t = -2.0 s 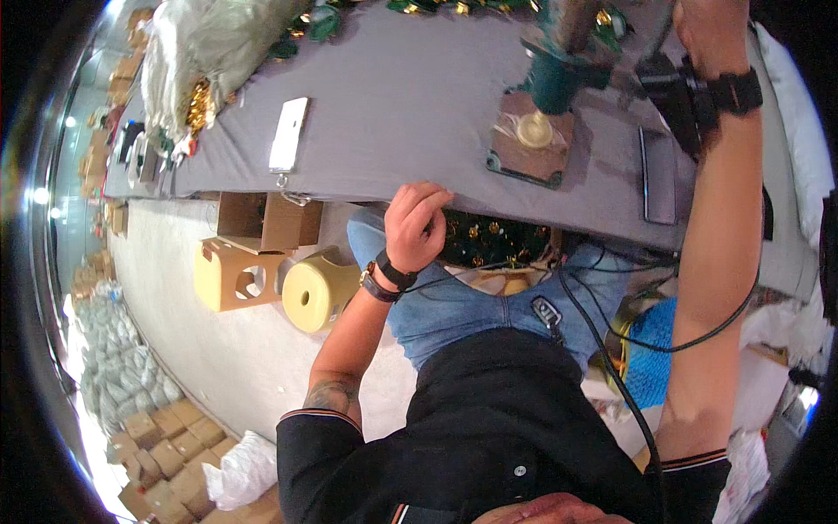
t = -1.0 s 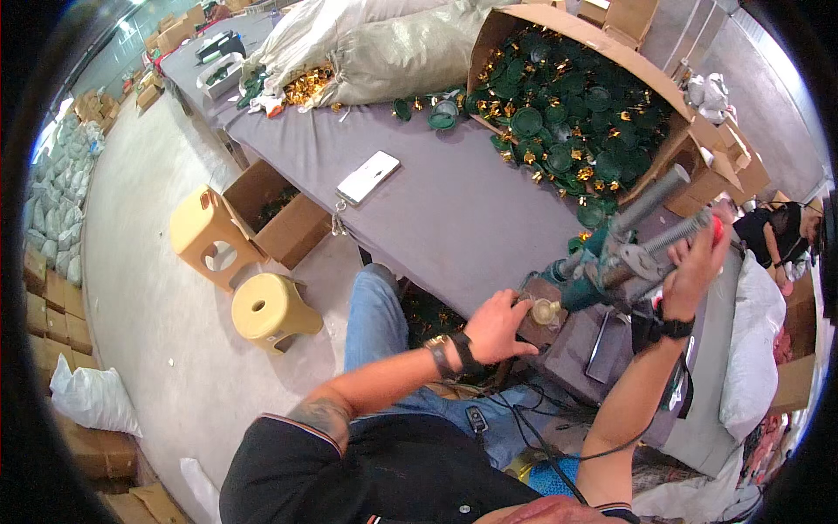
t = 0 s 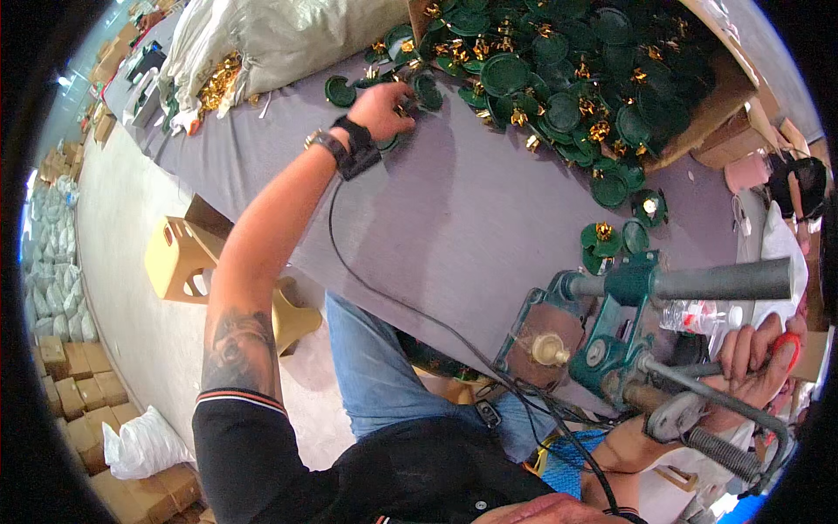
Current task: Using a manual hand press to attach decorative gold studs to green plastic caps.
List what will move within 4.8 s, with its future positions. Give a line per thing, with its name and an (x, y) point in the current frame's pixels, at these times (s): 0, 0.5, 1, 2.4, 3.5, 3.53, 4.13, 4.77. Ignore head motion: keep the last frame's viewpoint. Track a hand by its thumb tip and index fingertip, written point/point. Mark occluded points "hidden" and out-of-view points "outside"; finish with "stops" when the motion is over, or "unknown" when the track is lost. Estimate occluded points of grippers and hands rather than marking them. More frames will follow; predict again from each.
metal press lever with red tip: (707, 368) (701, 369) (704, 369) (727, 342) (691, 364) (692, 358) (699, 350) (710, 346)
green cap with gold stud: hidden hidden hidden hidden (522, 330) (531, 339) (548, 344) (560, 344)
left hand: (414, 121)/(412, 91) (550, 37)/outside (520, 86)/(535, 31) (496, 189)/(512, 138) (523, 334)/(524, 316) (535, 347)/(539, 328) (550, 351)/(550, 330) (565, 353)/(562, 333)
right hand: (794, 346)/(783, 320) (795, 347)/(789, 314) (794, 330)/(793, 300) (789, 305)/(791, 285) (803, 317)/(796, 300) (806, 311)/(799, 293) (803, 303)/(792, 297) (805, 328)/(791, 318)

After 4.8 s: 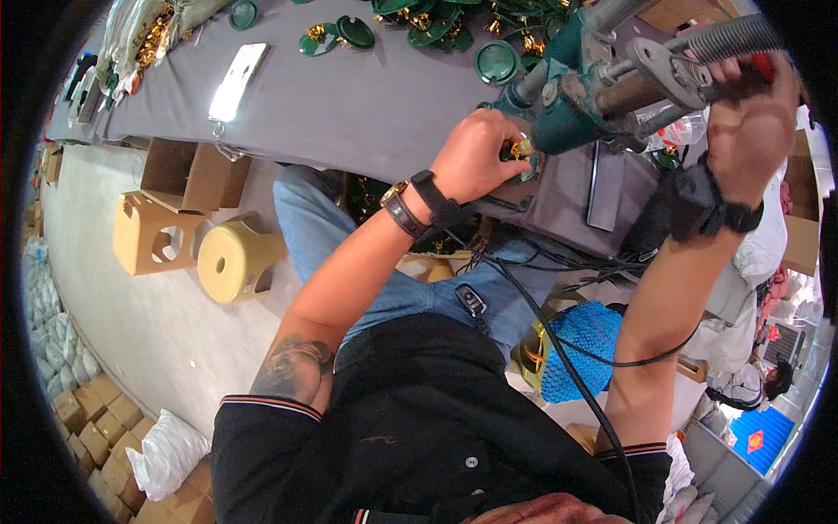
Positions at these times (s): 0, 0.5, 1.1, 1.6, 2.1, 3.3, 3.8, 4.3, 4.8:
metal press lever with red tip: (687, 105) (614, 208) (684, 104) hidden hidden (689, 112) (618, 209) (676, 102) (680, 105)
green cap with gold stud: (521, 155) (519, 154) (490, 162) (435, 216) hidden hidden hidden hidden hidden
green cap with gold stud: (355, 31) (355, 31) (355, 31) (355, 31) (349, 34) (524, 155) (517, 157) (441, 157) (425, 162)
left hand: (530, 165)/(520, 141) (525, 168)/(520, 138) (490, 171)/(489, 149) (424, 225)/(436, 196) (356, 55)/(340, 43) (526, 162)/(522, 133) (524, 162)/(516, 132) (461, 136)/(446, 114) (443, 33)/(417, 34)
right hand: (779, 66)/(759, 57) (565, 302)/(570, 301) (758, 49)/(750, 38) unknown

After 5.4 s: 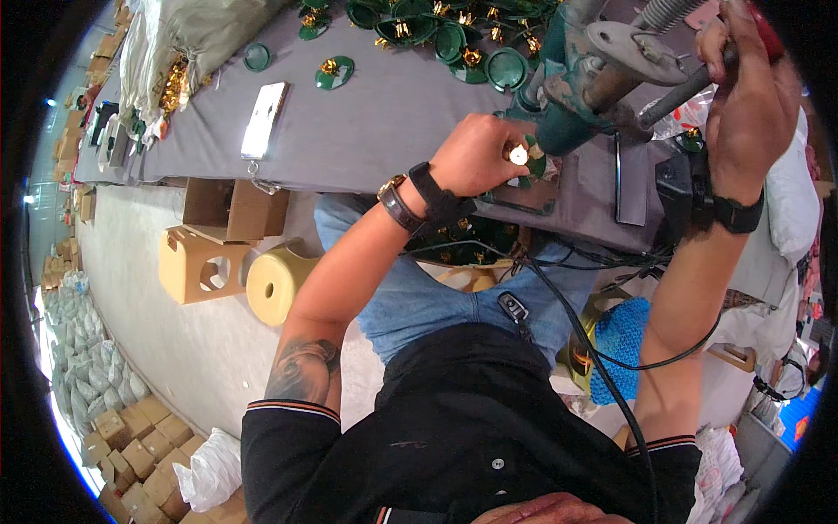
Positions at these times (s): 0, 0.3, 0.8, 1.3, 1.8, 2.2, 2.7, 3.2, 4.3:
metal press lever with red tip: (681, 94) (686, 83) (628, 209) (682, 83) (683, 83) (684, 82) (665, 185) (688, 103) (683, 81)
green cap with gold stud: (525, 160) (537, 162) (532, 159) (497, 140) (420, 134) stops
green cap with gold stud: (471, 65) (471, 65) (471, 65) (471, 65) (476, 66) (516, 144) (532, 161) (531, 152) (460, 146)
left hand: (530, 166)/(527, 146) (538, 170)/(532, 151) (545, 173)/(529, 146) (506, 142)/(488, 128) (482, 66)/(480, 48) (516, 146)/(509, 127) (535, 166)/(522, 148) (540, 158)/(521, 138) (458, 156)/(469, 134)

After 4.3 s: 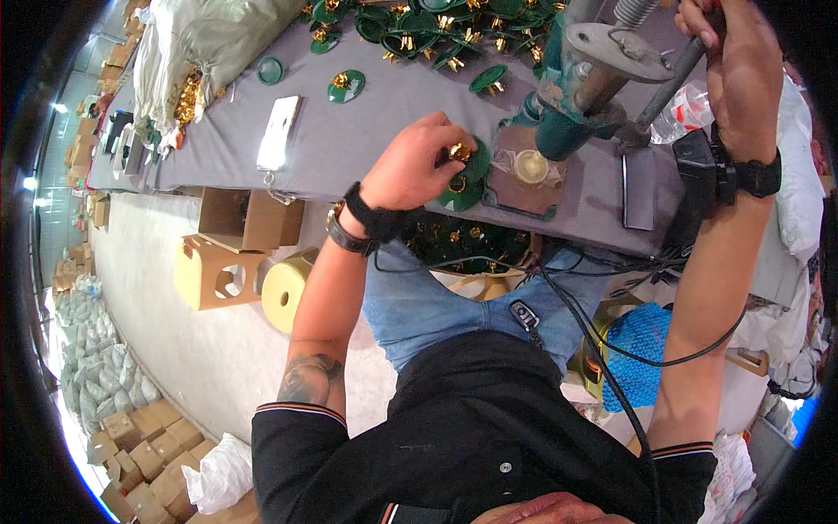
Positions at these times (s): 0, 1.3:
green cap with gold stud: (488, 80) (533, 168)
left hand: (464, 167)/(475, 145) (530, 170)/(532, 151)

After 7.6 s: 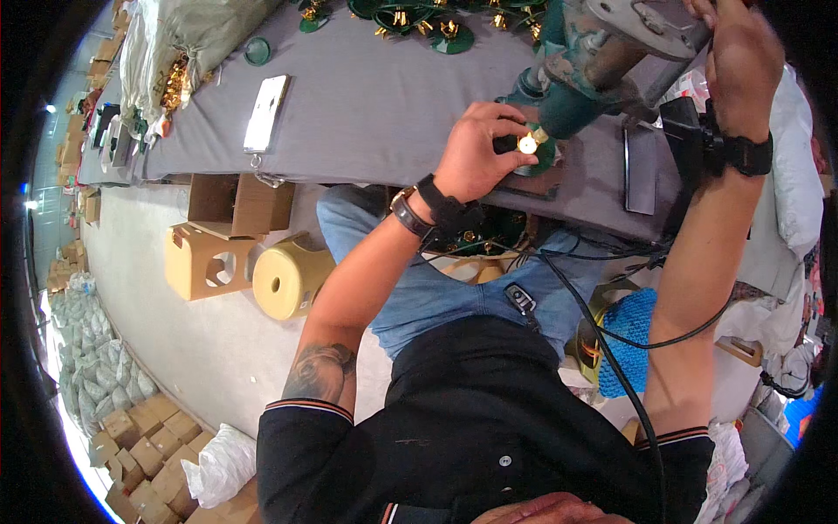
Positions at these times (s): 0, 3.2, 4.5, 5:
metal press lever with red tip: (674, 68) (673, 186) hidden (673, 69)
green cap with gold stud: (452, 37) (537, 147) hidden hidden
left hand: (534, 154)/(529, 129) (535, 151)/(534, 128) (431, 160)/(455, 142) (434, 34)/(439, 18)

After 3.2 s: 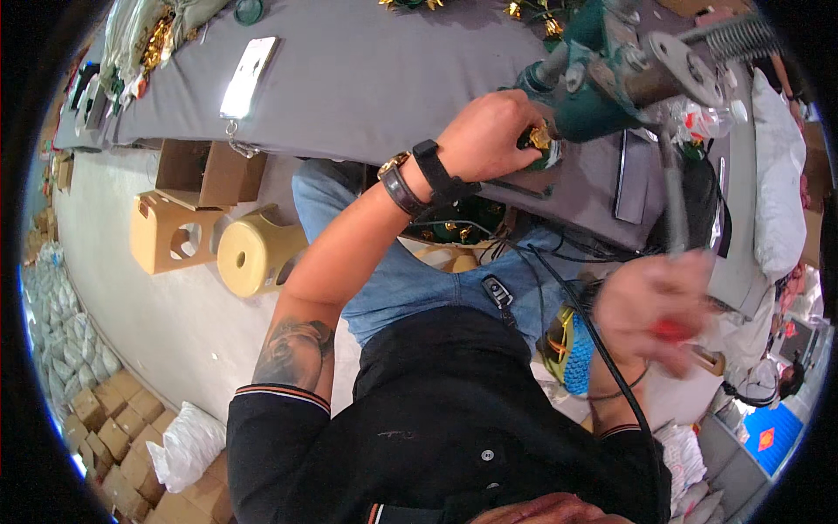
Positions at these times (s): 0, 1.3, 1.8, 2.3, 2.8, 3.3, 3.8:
metal press lever with red tip: (676, 203) hidden (699, 97) (692, 95) (646, 205) (693, 90) hidden
green cap with gold stud: hidden hidden hidden (527, 141) (534, 146) (499, 125) (433, 135)
left hand: (532, 146)/(533, 123) (423, 144)/(450, 128) (440, 13)/outside (527, 146)/(528, 122) (538, 150)/(541, 117) (504, 135)/(505, 112) (445, 126)/(451, 91)

